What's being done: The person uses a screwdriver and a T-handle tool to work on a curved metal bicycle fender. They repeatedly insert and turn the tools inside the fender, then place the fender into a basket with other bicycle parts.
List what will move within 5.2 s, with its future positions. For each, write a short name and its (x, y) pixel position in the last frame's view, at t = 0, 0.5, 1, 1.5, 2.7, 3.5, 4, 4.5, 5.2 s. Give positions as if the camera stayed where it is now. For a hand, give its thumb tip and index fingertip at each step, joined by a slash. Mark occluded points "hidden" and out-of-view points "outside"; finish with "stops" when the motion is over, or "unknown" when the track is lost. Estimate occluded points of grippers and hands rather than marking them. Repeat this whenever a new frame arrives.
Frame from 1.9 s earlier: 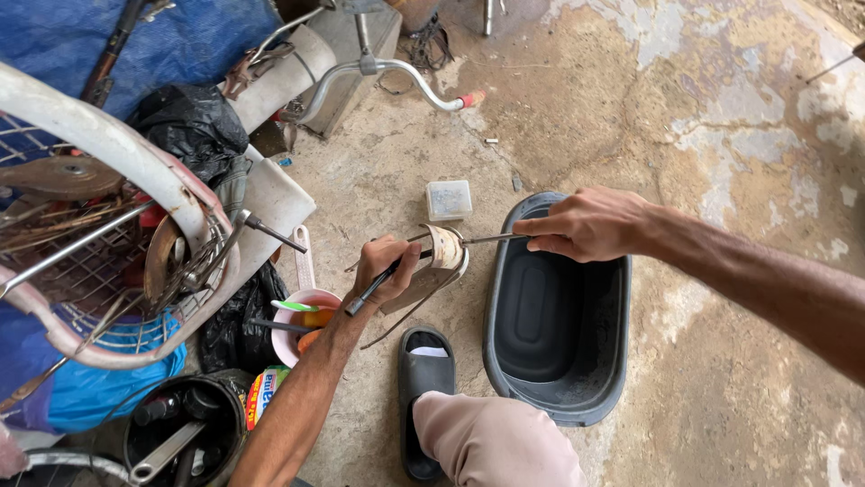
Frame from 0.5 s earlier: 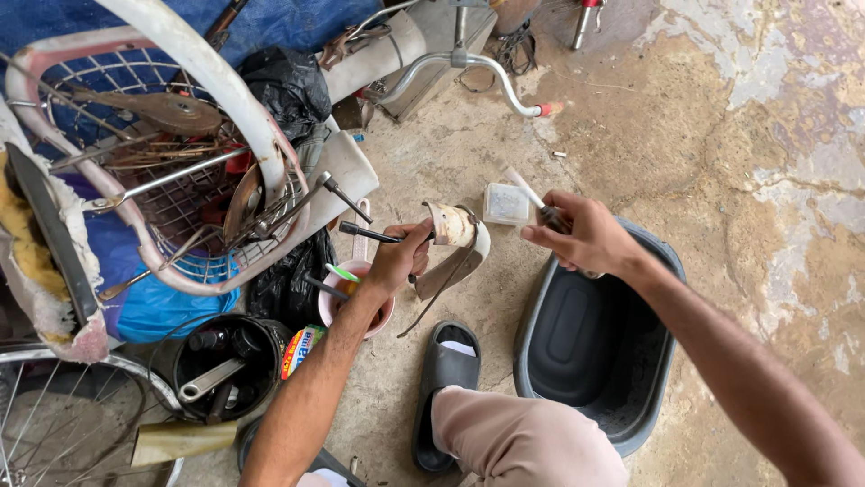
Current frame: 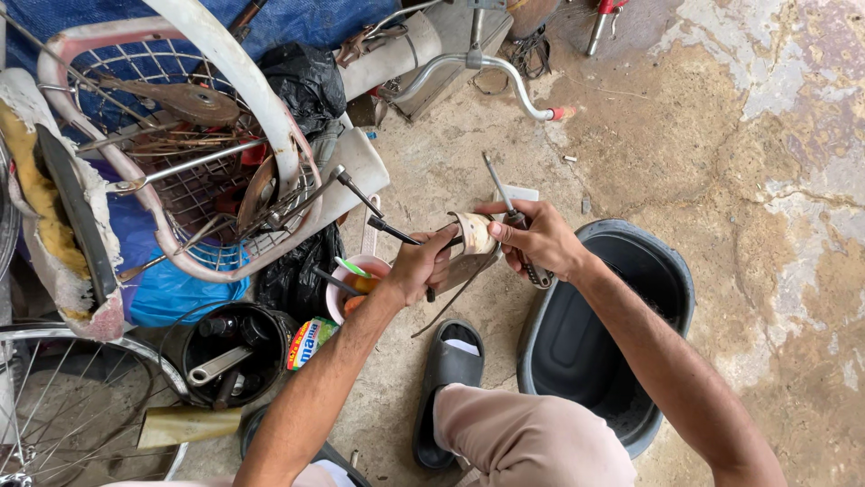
curved white bicycle fender with wire stays: (466, 250) (470, 242) (461, 246) (477, 245) (520, 208) (529, 206) (542, 200) (551, 200) (539, 200)
screwdriver: (515, 219) (519, 214) (506, 224) (513, 214) (588, 214) (586, 210) (597, 208) stops
black three-way socket wrench (T-handle tool): (422, 246) (429, 253) (408, 238) (423, 236) (497, 237) (494, 226) (496, 219) (498, 212) (511, 197)
left hand: (452, 227)/(429, 256) (448, 227)/(444, 243) (433, 227)/(416, 238) (445, 229)/(437, 227) (510, 238)/(509, 238) (515, 231)/(504, 231) (520, 224)/(510, 215) (527, 213)/(515, 204) (515, 160)/(507, 147)
right hand: (487, 228)/(477, 213) (491, 214)/(490, 219) (484, 238)/(479, 208) (485, 231)/(500, 198) (554, 218)/(559, 205) (553, 215)/(559, 210) (563, 212)/(567, 206) (571, 209)/(572, 204) (571, 188)/(576, 174)

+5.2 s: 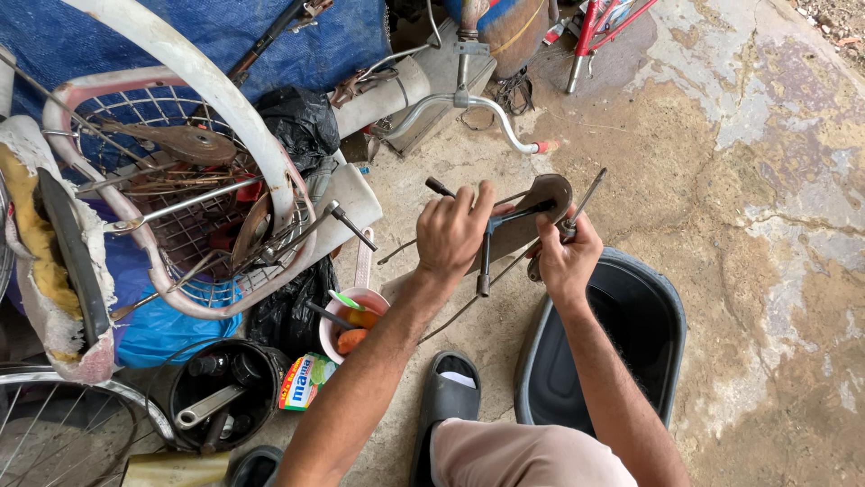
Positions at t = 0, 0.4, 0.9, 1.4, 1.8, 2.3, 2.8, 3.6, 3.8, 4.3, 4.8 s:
curved white bicycle fender with wire stays: (514, 227) (524, 222) (487, 225) (468, 244) (457, 244) (436, 241) (437, 249) (448, 253) stops
screwdriver: (566, 227) (577, 227) (551, 243) (515, 244) (497, 249) (522, 252) (522, 255) (529, 251) (528, 260) stops
black three-way socket wrench (T-handle tool): (487, 225) (497, 215) (460, 225) (438, 254) (414, 255) (384, 240) (385, 244) (399, 248) (397, 249) (399, 251) (397, 259)
left hand: (489, 190)/(480, 179) (491, 228)/(507, 222) (454, 223)/(453, 199) (455, 247)/(450, 248) (436, 252)/(422, 248) (409, 237)/(392, 232) (410, 242)/(392, 239) (422, 246)/(407, 247) (423, 247)/(407, 247) (424, 247)/(409, 251) (425, 248)/(406, 260)
right hand: (543, 215)/(546, 201) (555, 213)/(554, 213) (519, 234)/(536, 204) (483, 250)/(496, 210) (489, 265)/(487, 219) (534, 263)/(513, 241) (530, 267)/(510, 247) (538, 267)/(517, 249) (539, 278)/(517, 261) (543, 283)/(518, 260) (543, 269)/(517, 255)

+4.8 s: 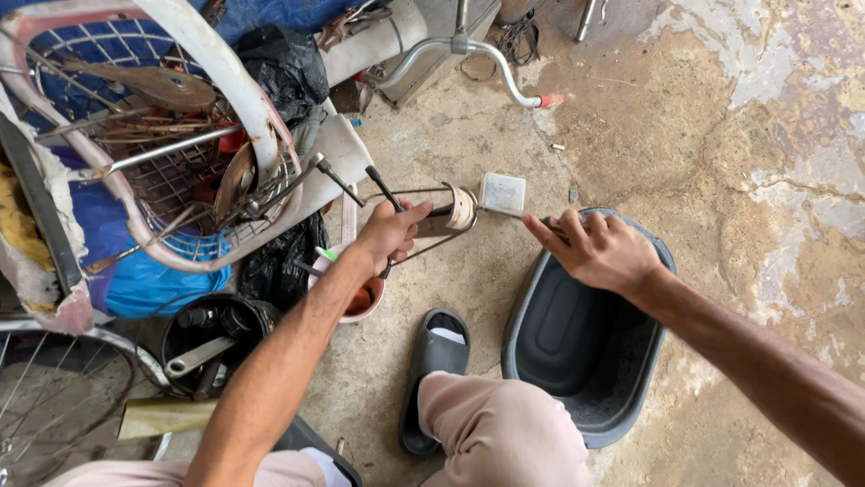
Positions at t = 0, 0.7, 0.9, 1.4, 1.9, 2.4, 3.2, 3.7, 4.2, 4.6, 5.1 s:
curved white bicycle fender with wire stays: (451, 216) (441, 212) (458, 225) (484, 205) (505, 235) (502, 224) (506, 200) (492, 206) (462, 201) (465, 218) (472, 225)
screwdriver: (541, 222) (532, 220) (507, 187) (526, 176) (583, 175) (579, 176) (569, 159) (556, 141) (564, 198) (572, 209) (576, 209)
black three-way socket wrench (T-handle tool): (401, 215) (389, 217) (394, 218) (419, 224) (465, 237) (474, 235) (464, 213) (440, 215) (410, 209) (409, 224) (414, 227)
left hand: (431, 204)/(411, 217) (419, 204)/(398, 216) (419, 202)/(403, 214) (443, 217)/(424, 209) (479, 229)/(491, 226) (493, 240)/(489, 238) (499, 209)/(490, 179) (470, 205)/(466, 189) (440, 206)/(437, 192) (443, 218)/(440, 206) (449, 231)/(449, 211)
right hand: (554, 232)/(528, 216) (524, 236)/(521, 203) (482, 226)/(498, 190) (498, 212)/(515, 184) (558, 202)/(558, 184) (549, 204)/(552, 191) (523, 193)/(540, 171) (546, 160)/(526, 145) (578, 208)/(561, 191) (581, 216)/(566, 203) (586, 216)/(576, 209)

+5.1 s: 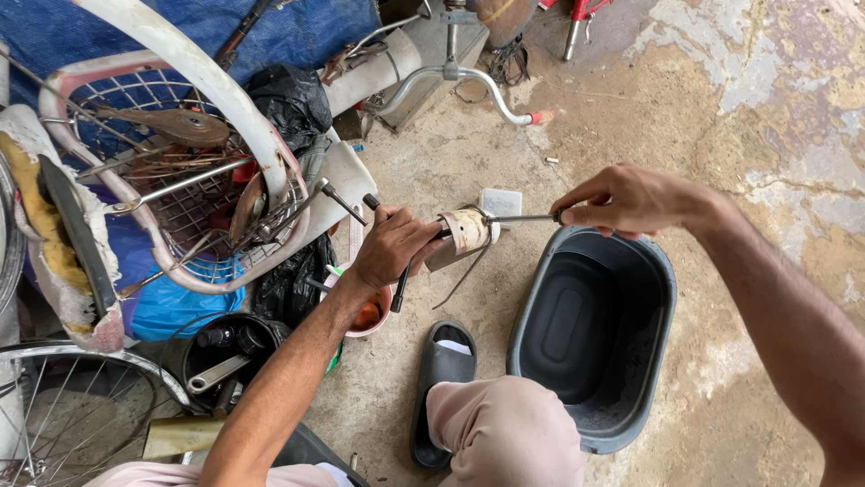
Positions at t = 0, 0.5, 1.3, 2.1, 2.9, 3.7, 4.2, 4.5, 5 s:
screwdriver: (558, 216) (556, 207) (552, 206) (547, 225) (540, 224) (548, 226) (547, 233) (553, 223) (553, 238)
left hand: (441, 244)/(440, 225) (446, 251)/(442, 234) (441, 244)/(439, 236) (434, 243)/(435, 235) (427, 238)/(432, 231) (437, 241)/(441, 240) (432, 238)/(437, 235) (436, 237)/(439, 239) (438, 248)/(441, 242)
right hand: (567, 223)/(559, 217) (563, 217)/(569, 211) (561, 221)/(573, 199) (571, 237)/(555, 230) (574, 245)/(554, 211) (568, 240)/(551, 213) (567, 241)/(562, 247) (567, 241)/(562, 229) (569, 240)/(569, 246)

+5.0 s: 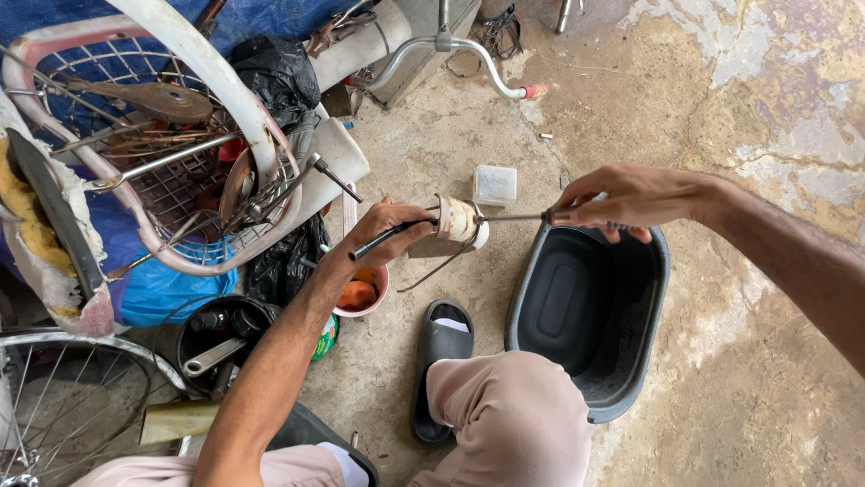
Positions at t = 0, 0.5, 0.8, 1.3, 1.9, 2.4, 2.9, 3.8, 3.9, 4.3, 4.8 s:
curved white bicycle fender with wire stays: (454, 227) (454, 231) (448, 229) (438, 225) (441, 230) (441, 229) (439, 231) (425, 221) (427, 225) (428, 233) (419, 230)
screwdriver: (549, 216) (550, 218) (539, 212) (529, 209) (536, 219) (532, 214) (526, 206) (508, 196) (507, 198) (512, 208) (510, 212)
black three-way socket wrench (T-handle tool): (397, 227) (396, 230) (387, 232) (374, 228) (382, 238) (380, 233) (373, 236) (359, 225) (360, 228) (365, 236) (359, 227)
left hand: (431, 229)/(435, 223) (431, 232)/(435, 231) (423, 233)/(425, 236) (411, 226)/(419, 218) (418, 233)/(420, 232) (415, 233)/(421, 226) (412, 234)/(417, 234) (395, 221)/(402, 215) (398, 224)/(404, 220) (403, 236)/(408, 231) (394, 229)/(400, 241)
right hand: (565, 218)/(565, 225) (566, 235)/(554, 221) (567, 211)/(543, 195) (558, 221)/(533, 202) (554, 220)/(549, 220) (554, 230)/(536, 213) (548, 214)/(563, 192) (529, 211)/(530, 200) (526, 209)/(520, 201) (530, 222)/(534, 210) (534, 204)/(521, 192)

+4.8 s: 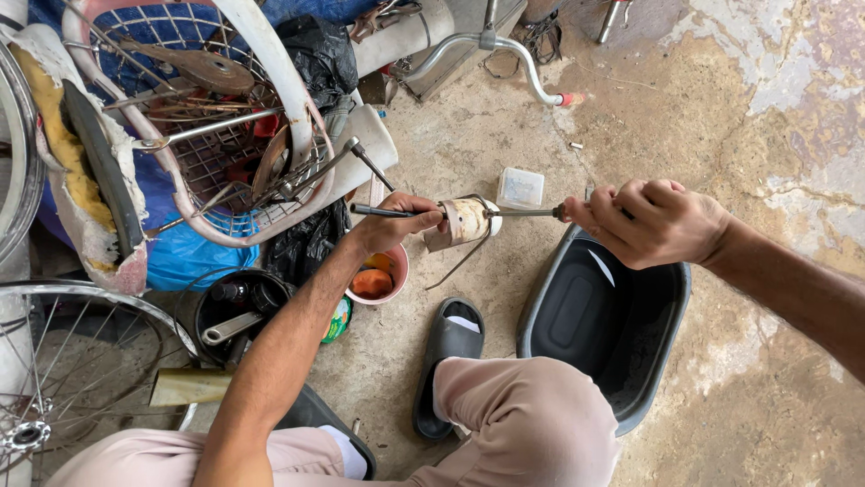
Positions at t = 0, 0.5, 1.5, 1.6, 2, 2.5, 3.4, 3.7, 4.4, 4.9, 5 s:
curved white bicycle fender with wire stays: (461, 223) (453, 216) (458, 215) (458, 218) (462, 218) (460, 221) (458, 209) (478, 198) (519, 187) (531, 184) (530, 183)
screwdriver: (561, 212) (546, 202) (550, 195) (551, 201) (551, 204) (550, 207) (534, 200) (507, 161) (577, 142) stops
black three-way socket wrench (T-handle tool): (403, 214) (383, 209) (390, 214) (390, 216) (395, 218) (394, 215) (390, 211) (425, 217) (437, 207) (427, 207) (423, 208)
left hand: (437, 220)/(441, 232) (423, 211)/(429, 216) (429, 215)/(432, 213) (430, 217)/(436, 214) (433, 218)/(440, 218) (433, 220)/(438, 229) (432, 210)/(443, 215) (460, 211)/(467, 214) (438, 217)/(432, 184) (430, 198)/(431, 196) (431, 200)/(428, 197)
right hand: (586, 207)/(576, 194) (574, 217)/(551, 200) (568, 197)/(562, 192) (571, 197)/(578, 207) (570, 215)/(571, 211) (578, 209)/(564, 193) (530, 219)/(509, 182) (500, 176)/(497, 154) (587, 147)/(567, 132) (594, 142)/(570, 134) (592, 140)/(569, 135)

